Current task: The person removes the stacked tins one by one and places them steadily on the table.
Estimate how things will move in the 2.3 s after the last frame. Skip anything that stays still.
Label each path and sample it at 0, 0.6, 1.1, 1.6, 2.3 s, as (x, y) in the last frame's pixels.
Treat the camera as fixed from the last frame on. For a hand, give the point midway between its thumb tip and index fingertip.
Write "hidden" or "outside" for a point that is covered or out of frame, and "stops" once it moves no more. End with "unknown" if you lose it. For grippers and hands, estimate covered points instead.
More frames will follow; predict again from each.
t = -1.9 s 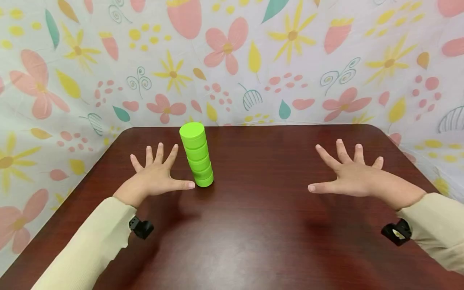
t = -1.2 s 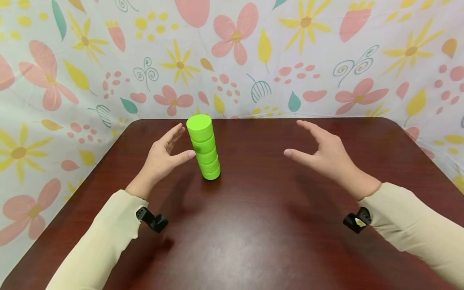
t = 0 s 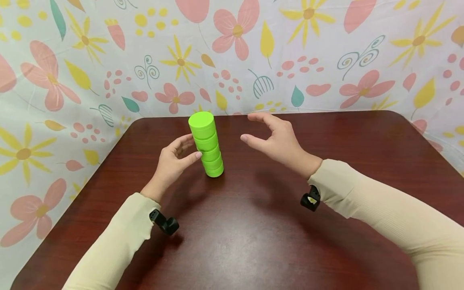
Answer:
right hand: (253, 128) (237, 126) (225, 124) (216, 122) (210, 120)

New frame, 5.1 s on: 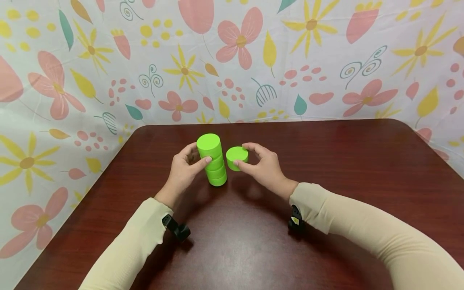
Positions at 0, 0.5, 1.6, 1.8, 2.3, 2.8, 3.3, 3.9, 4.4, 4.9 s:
round lime green tin: (237, 158) (238, 166) (240, 175) stops
left hand: (216, 151) (216, 151) (216, 151) (216, 151) (216, 151) (215, 152) (216, 158) (218, 162) stops
right hand: (246, 154) (248, 163) (248, 171) (248, 171) (250, 172) (247, 164) (231, 143) (218, 141) (218, 143) (222, 139)

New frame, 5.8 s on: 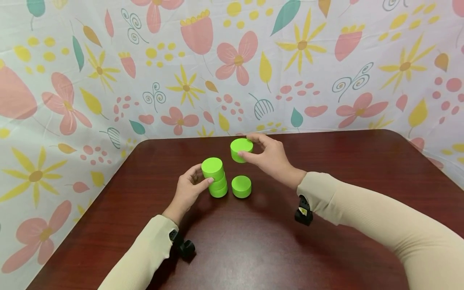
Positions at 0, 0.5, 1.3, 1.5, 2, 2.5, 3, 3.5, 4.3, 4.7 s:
round lime green tin: (241, 150) (257, 158) (263, 172) (263, 176) (265, 180) (265, 182) (267, 182) (268, 186) stops
right hand: (250, 145) (265, 153) (270, 169) (271, 173) (272, 178) (273, 181) (274, 181) (272, 176) (240, 159) (228, 164)

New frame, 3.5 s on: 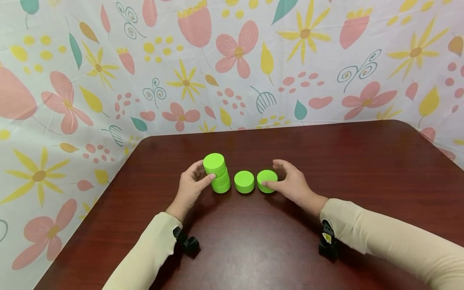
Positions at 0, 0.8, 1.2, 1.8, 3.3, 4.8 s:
round lime green tin: (215, 164) (215, 164) (215, 164) (214, 165) (219, 156) (257, 149)
right hand: (275, 171) (241, 155) (229, 160) (224, 162) (228, 155) (266, 148)

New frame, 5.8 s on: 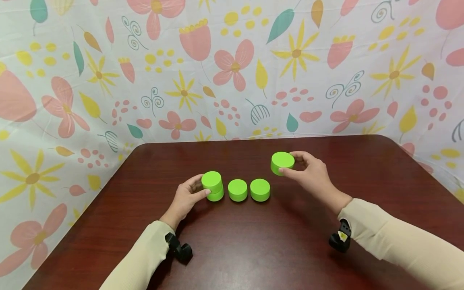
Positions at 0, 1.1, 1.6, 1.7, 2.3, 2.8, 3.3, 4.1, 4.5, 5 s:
round lime green tin: (283, 163) (284, 185) (283, 189) (283, 190) (283, 189) (281, 184) stops
right hand: (291, 163) (293, 184) (292, 188) (292, 189) (293, 190) (279, 167) (232, 172) (219, 179) stops

